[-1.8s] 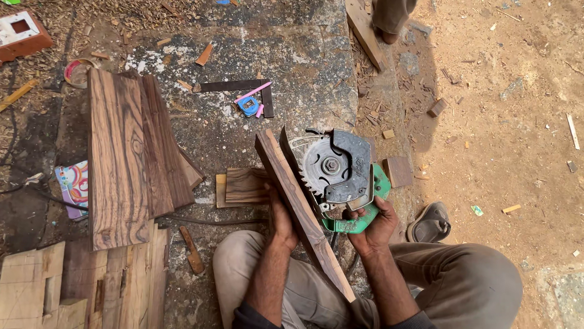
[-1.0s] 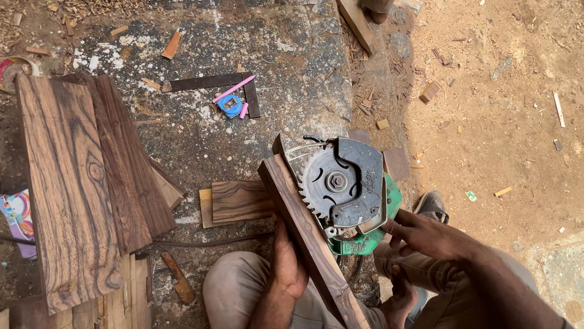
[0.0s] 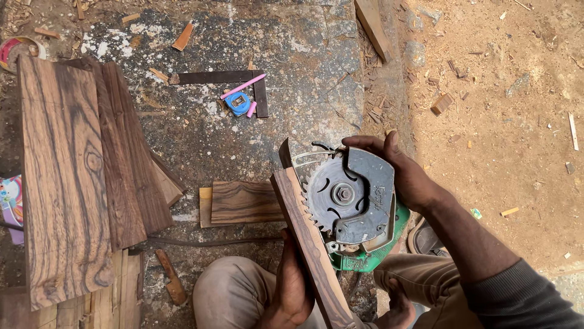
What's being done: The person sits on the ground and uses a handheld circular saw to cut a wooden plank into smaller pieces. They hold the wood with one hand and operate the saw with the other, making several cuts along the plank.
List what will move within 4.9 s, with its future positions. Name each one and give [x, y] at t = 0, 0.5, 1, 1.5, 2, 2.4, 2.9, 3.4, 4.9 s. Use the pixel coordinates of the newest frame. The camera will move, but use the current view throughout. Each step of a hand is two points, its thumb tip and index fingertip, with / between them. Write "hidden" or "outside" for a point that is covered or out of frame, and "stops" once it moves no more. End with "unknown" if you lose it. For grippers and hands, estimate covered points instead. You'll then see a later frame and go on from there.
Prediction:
left hand: [284, 235]/[317, 223] [280, 236]/[310, 230] [280, 237]/[304, 230] [283, 239]/[299, 229] [281, 237]/[296, 228] [284, 234]/[299, 227] [279, 230]/[305, 224] [282, 231]/[313, 225] [283, 232]/[294, 205]
right hand: [392, 135]/[346, 144] [376, 126]/[331, 128] [327, 135]/[304, 142] [316, 141]/[306, 148] [322, 140]/[310, 146] [357, 123]/[329, 135] [403, 181]/[381, 150] [392, 174]/[375, 149] [387, 174]/[369, 148]

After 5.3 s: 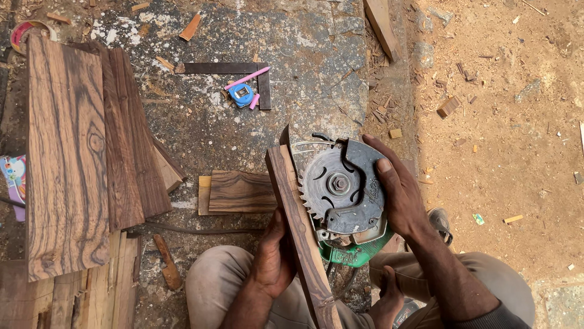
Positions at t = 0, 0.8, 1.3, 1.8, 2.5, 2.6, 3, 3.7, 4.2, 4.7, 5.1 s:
long dark-grained plank with a pale edge: [304, 239] [306, 243] [305, 237] [309, 240] [323, 255] [327, 256] [327, 253] stops
left hand: [279, 220]/[302, 202] [280, 218]/[307, 206] [279, 214]/[305, 204] [280, 213]/[291, 193] [333, 233]/[287, 186] [334, 233]/[288, 187] [337, 233]/[290, 188] [332, 232]/[287, 194] [331, 232]/[285, 191] [336, 232]/[289, 195] [334, 229]/[290, 195]
right hand: [383, 163]/[368, 141] [335, 143]/[318, 137] [314, 145]/[295, 139] [308, 143]/[291, 144] [310, 139]/[290, 140] [312, 141]/[290, 144] [312, 131]/[292, 144] [310, 114]/[293, 149] [313, 108]/[292, 147] [305, 114]/[291, 145] [297, 129]/[289, 144]

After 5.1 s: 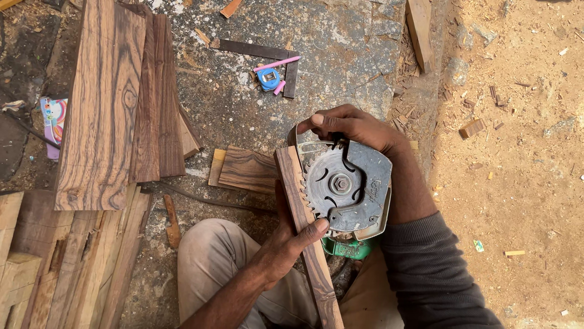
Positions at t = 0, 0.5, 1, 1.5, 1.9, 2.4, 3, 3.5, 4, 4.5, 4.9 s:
left hand: [323, 225]/[291, 182] [323, 231]/[291, 179] [322, 234]/[289, 181] [319, 232]/[284, 183] [320, 234]/[289, 186] [320, 232]/[290, 189] [316, 232]/[291, 188] [319, 233]/[302, 193] [319, 236]/[287, 188] [321, 238]/[292, 191] [318, 231]/[286, 200]
right hand: [312, 121]/[301, 133] [305, 131]/[291, 129] [308, 134]/[296, 136] [306, 133]/[294, 135] [305, 136]/[292, 137] [304, 133]/[292, 137] [306, 134]/[292, 137] [306, 134]/[293, 137] [306, 124]/[297, 131] [307, 138]/[292, 136] [306, 137]/[290, 136]

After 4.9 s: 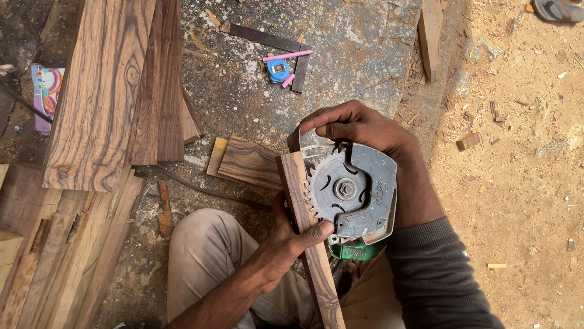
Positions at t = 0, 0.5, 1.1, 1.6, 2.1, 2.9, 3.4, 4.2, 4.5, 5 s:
left hand: [325, 228]/[289, 194] [326, 231]/[290, 192] [324, 240]/[294, 186] [336, 254]/[304, 190] [333, 254]/[309, 193] [329, 255]/[307, 194] [331, 252]/[300, 189] [332, 255]/[295, 186] [333, 254]/[303, 191] [333, 256]/[298, 190]
right hand: [319, 132]/[302, 130] [317, 132]/[301, 130] [317, 133]/[300, 130] [316, 133]/[297, 129] [315, 133]/[294, 130] [317, 129]/[298, 130] [354, 147]/[329, 120] [394, 172]/[378, 126] [399, 173]/[376, 126] [401, 165]/[378, 129]

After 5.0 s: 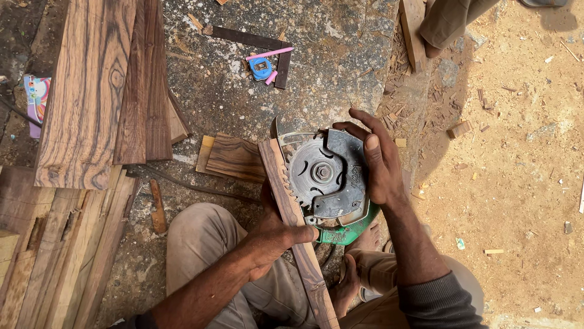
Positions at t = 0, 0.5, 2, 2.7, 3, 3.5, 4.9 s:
green handheld circular saw: [332, 181] [329, 180] [312, 187] [309, 193] [311, 197] [309, 186] [373, 186]
long dark-grained plank with a pale edge: [297, 233] [298, 233] [267, 208] [276, 245] [273, 246] [273, 238] [265, 283]
left hand: [315, 236]/[284, 180] [314, 234]/[281, 179] [282, 214]/[269, 179] [284, 233]/[285, 197] [283, 241]/[285, 202] [281, 227]/[281, 190] [271, 205]/[254, 158]
right hand: [371, 140]/[353, 112] [369, 129]/[366, 141] [337, 150]/[326, 136] [337, 146]/[326, 146] [346, 150]/[326, 162] [390, 192]/[337, 179] [426, 192]/[395, 194]

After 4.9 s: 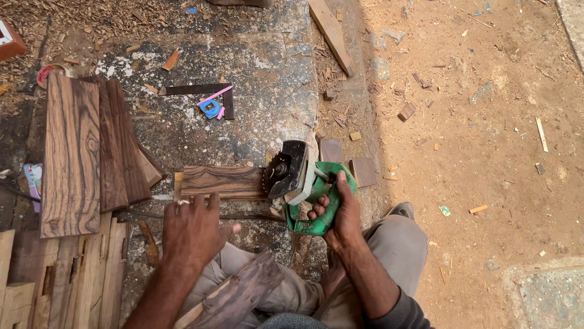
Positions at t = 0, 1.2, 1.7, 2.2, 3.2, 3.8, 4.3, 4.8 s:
green handheld circular saw: [304, 185] hidden hidden [501, 220] [422, 207] [385, 225] [387, 235] [379, 230]
short dark-striped wooden plank: [230, 183] hidden hidden hidden [249, 185] [252, 184] [255, 178] [255, 179]

